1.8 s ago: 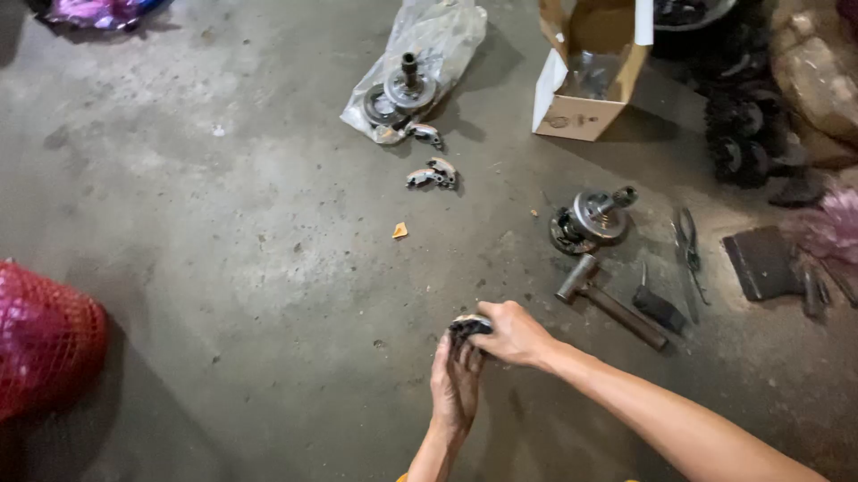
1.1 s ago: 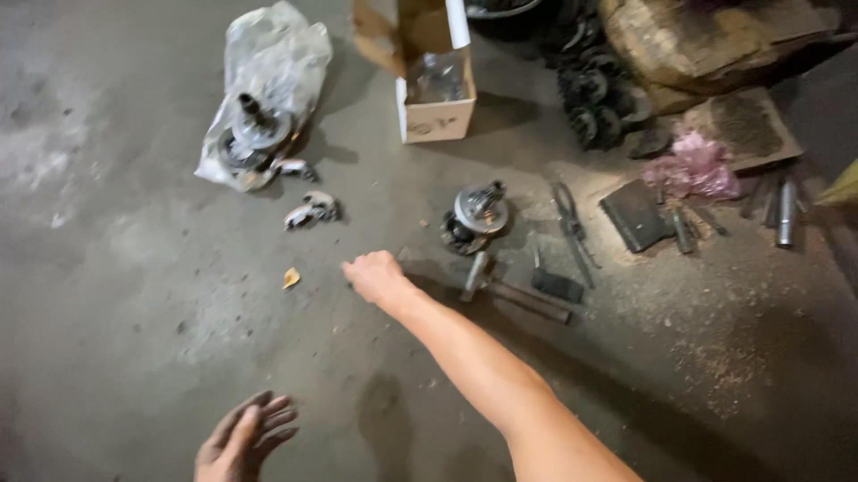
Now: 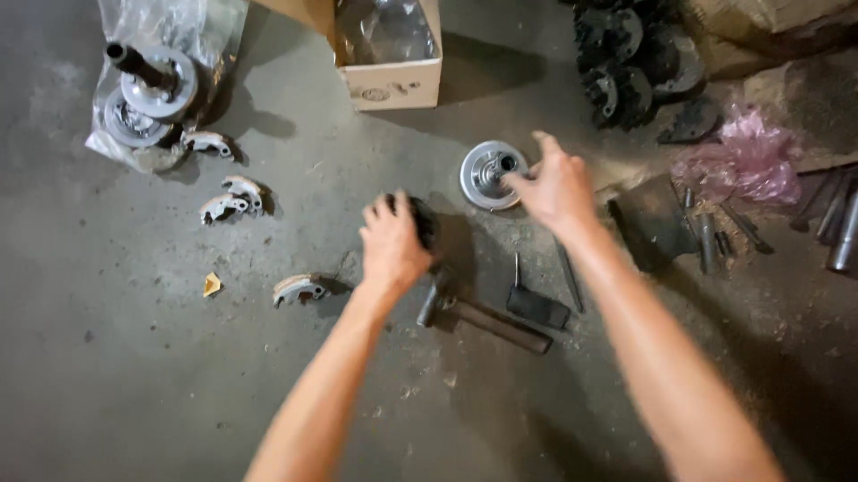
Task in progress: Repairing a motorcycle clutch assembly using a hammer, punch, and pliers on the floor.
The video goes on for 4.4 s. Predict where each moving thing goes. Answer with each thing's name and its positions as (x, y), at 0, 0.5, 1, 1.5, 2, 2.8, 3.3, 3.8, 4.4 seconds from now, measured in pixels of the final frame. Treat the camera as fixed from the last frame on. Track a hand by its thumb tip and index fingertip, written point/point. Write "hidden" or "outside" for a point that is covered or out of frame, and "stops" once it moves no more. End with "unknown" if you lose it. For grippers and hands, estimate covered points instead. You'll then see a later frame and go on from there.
dark clutch hub plate: (410, 225) (309, 397) (295, 410) (290, 407) (306, 398) (304, 372) (299, 374) (287, 373) (290, 368)
ring of worn clutch shoes: hidden hidden (297, 411) (292, 406) (309, 397) (306, 371) (302, 373) (290, 372) (293, 368)
punch with black handle: (535, 304) (504, 303) (346, 441) (381, 378) (358, 396) (357, 394) (351, 400) (380, 365) (376, 362)
left hand: (433, 255)/(399, 193) (323, 434)/(296, 350) (330, 464)/(336, 454) (322, 426)/(270, 379) (347, 415)/(298, 363) (331, 393)/(305, 328) (326, 397)/(303, 330) (326, 390)/(296, 359) (332, 385)/(298, 362)
right hand: (502, 179)/(528, 138) (507, 328)/(512, 282) (329, 461)/(341, 449) (364, 388)/(362, 366) (351, 402)/(347, 389) (351, 402)/(345, 388) (344, 408)/(339, 395) (392, 380)/(357, 370) (363, 367)/(365, 365)

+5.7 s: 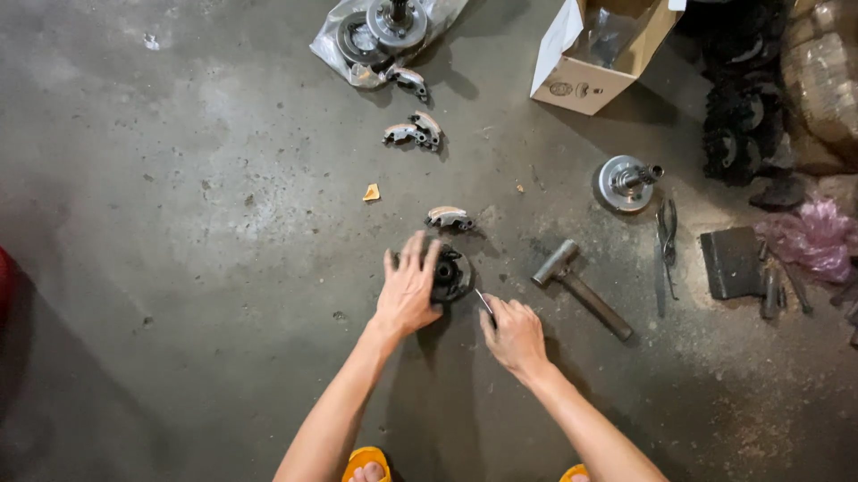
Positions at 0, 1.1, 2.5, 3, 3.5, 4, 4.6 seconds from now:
punch with black handle: (488, 309) (488, 304) (490, 299) (509, 280) (505, 282) (501, 311) (475, 302)
left hand: (436, 310)/(433, 243) (451, 308)/(444, 250) (465, 300)/(449, 263) (457, 293)/(455, 289) (386, 267)/(384, 257) (434, 305)/(443, 238) (450, 297)/(437, 243)
right hand: (487, 314)/(487, 301) (481, 308)/(476, 295) (486, 307)/(483, 303) (499, 289)/(498, 290) (502, 289)/(497, 288) (500, 311)/(495, 300) (472, 303)/(471, 298)

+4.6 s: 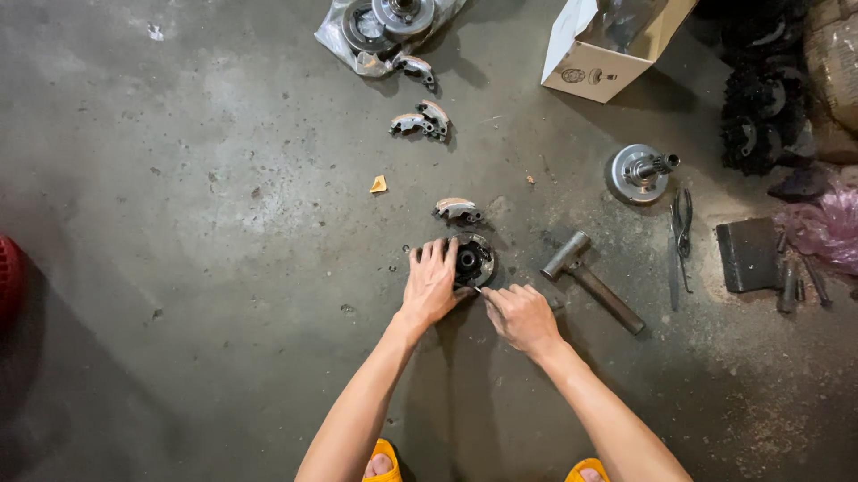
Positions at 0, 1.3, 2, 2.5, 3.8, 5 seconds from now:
dark clutch hub plate: (468, 260) (471, 256) (468, 258) (472, 259) (481, 282) (470, 278)
ring of worn clutch shoes: (469, 260) (472, 256) (470, 259) (474, 259) (480, 283) (470, 278)
metal hammer: (590, 280) (590, 280) (590, 280) (570, 302) (505, 289) (613, 286)
punch with black handle: (492, 300) (496, 295) (536, 228) stops
left hand: (466, 295)/(453, 239) (472, 290)/(454, 261) (434, 272)/(434, 273) (486, 291)/(453, 235) (494, 306)/(473, 245) (438, 282)/(423, 253)
right hand: (489, 300)/(488, 296) (488, 291)/(484, 292) (582, 261)/(604, 257) (556, 299)/(555, 304) (505, 307)/(503, 277) (591, 293)/(611, 287)

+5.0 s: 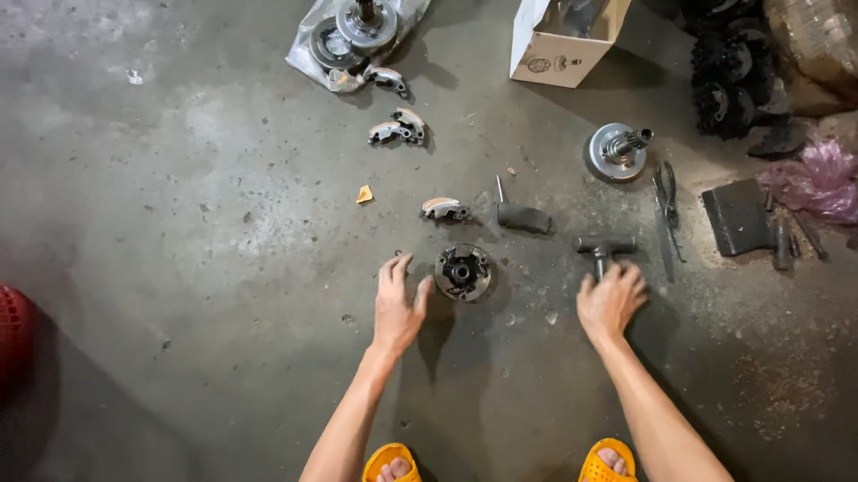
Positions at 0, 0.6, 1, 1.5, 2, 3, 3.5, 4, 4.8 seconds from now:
dark clutch hub plate: (463, 272) (463, 272) (463, 272) (463, 272) (463, 275) (479, 274) (477, 276) (475, 289) (463, 275)
ring of worn clutch shoes: (463, 272) (463, 272) (463, 272) (463, 272) (466, 275) (481, 275) (480, 273) (405, 297) (327, 318)
metal hammer: (605, 268) (601, 282) (601, 282) (601, 282) (608, 283) (501, 282) (543, 260) (601, 291) (601, 291)
left hand: (430, 282)/(411, 255) (434, 259)/(432, 258) (378, 289)/(381, 283) (380, 280)/(382, 269) (482, 317)/(448, 252) (495, 305)/(458, 238) (490, 302)/(455, 239) (423, 323)/(376, 269) (455, 292)/(459, 272)
right hand: (587, 277)/(606, 270) (467, 288)/(469, 281) (466, 297)/(465, 289) (400, 268)/(395, 268) (589, 293)/(620, 278) (505, 299)/(502, 272) (530, 271)/(545, 248) (536, 280)/(530, 267) (483, 304)/(480, 286)

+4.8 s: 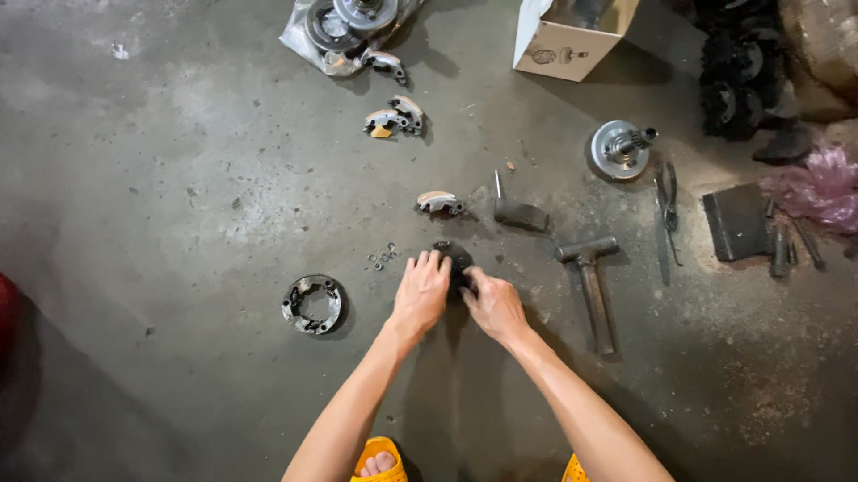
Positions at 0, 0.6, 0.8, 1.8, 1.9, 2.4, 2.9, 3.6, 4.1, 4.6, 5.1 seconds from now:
curved clutch shoe: (440, 201) (440, 201) (440, 201) (440, 201) (440, 201) (437, 199) (460, 286) (463, 291) (449, 316) (448, 306) (445, 309)
curved clutch shoe: (440, 204) (440, 204) (440, 204) (440, 204) (440, 204) (440, 204) (440, 204) (440, 204) (440, 204) (460, 241) (485, 263)
left hand: (441, 282)/(445, 261) (441, 277)/(444, 268) (432, 277)/(444, 257) (433, 274)/(437, 263) (433, 276)/(438, 262) (446, 287)/(434, 249) (449, 301)/(452, 284) (442, 276)/(436, 264) (442, 276)/(447, 263) (446, 256)/(445, 250) (443, 271)/(432, 247)
right hand: (468, 295)/(466, 277) (466, 292)/(467, 285) (459, 290)/(460, 271) (453, 292)/(455, 284) (457, 290)/(457, 285) (434, 214)/(435, 195) (474, 289)/(473, 282) (459, 304)/(460, 278) (441, 230)/(444, 200) (458, 255)/(456, 226) (476, 275)/(474, 246)

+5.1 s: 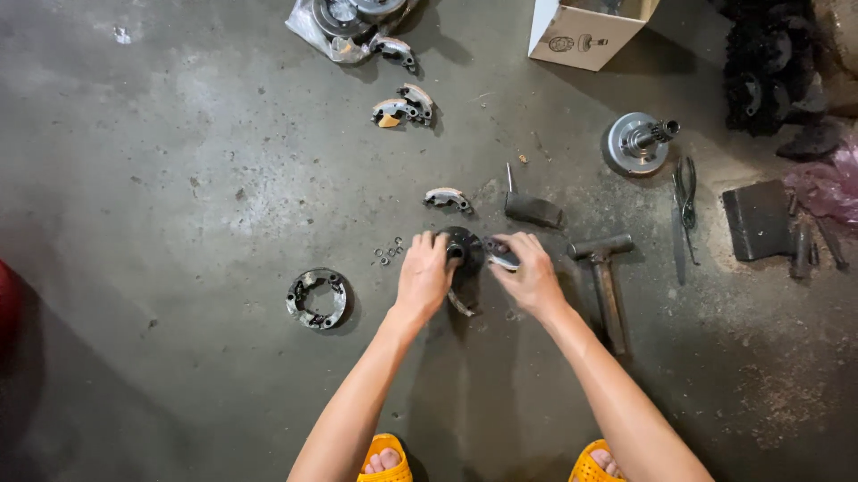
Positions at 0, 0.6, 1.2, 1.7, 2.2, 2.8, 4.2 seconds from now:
dark clutch hub plate: (456, 253) (457, 253) (453, 253) (462, 261) (464, 266) (466, 272) (465, 264)
curved clutch shoe: (460, 303) hidden hidden hidden (414, 268) (421, 262) hidden
curved clutch shoe: (501, 257) (485, 273) (490, 275) (500, 282) (495, 306) (488, 321) hidden
curved clutch shoe: (448, 198) (448, 198) (452, 183) (481, 252) (505, 253) (496, 268) (500, 285)
left hand: (458, 265)/(447, 240) (457, 264)/(457, 251) (462, 270)/(458, 251) (470, 259)/(468, 245) (464, 274)/(463, 260) (463, 285)/(471, 265) (470, 280)/(452, 240)
right hand: (492, 269)/(491, 239) (485, 287)/(484, 263) (438, 199)/(446, 183) (489, 254)/(490, 253) (502, 265)/(497, 234) (493, 278)/(491, 261) (492, 307)/(493, 273)

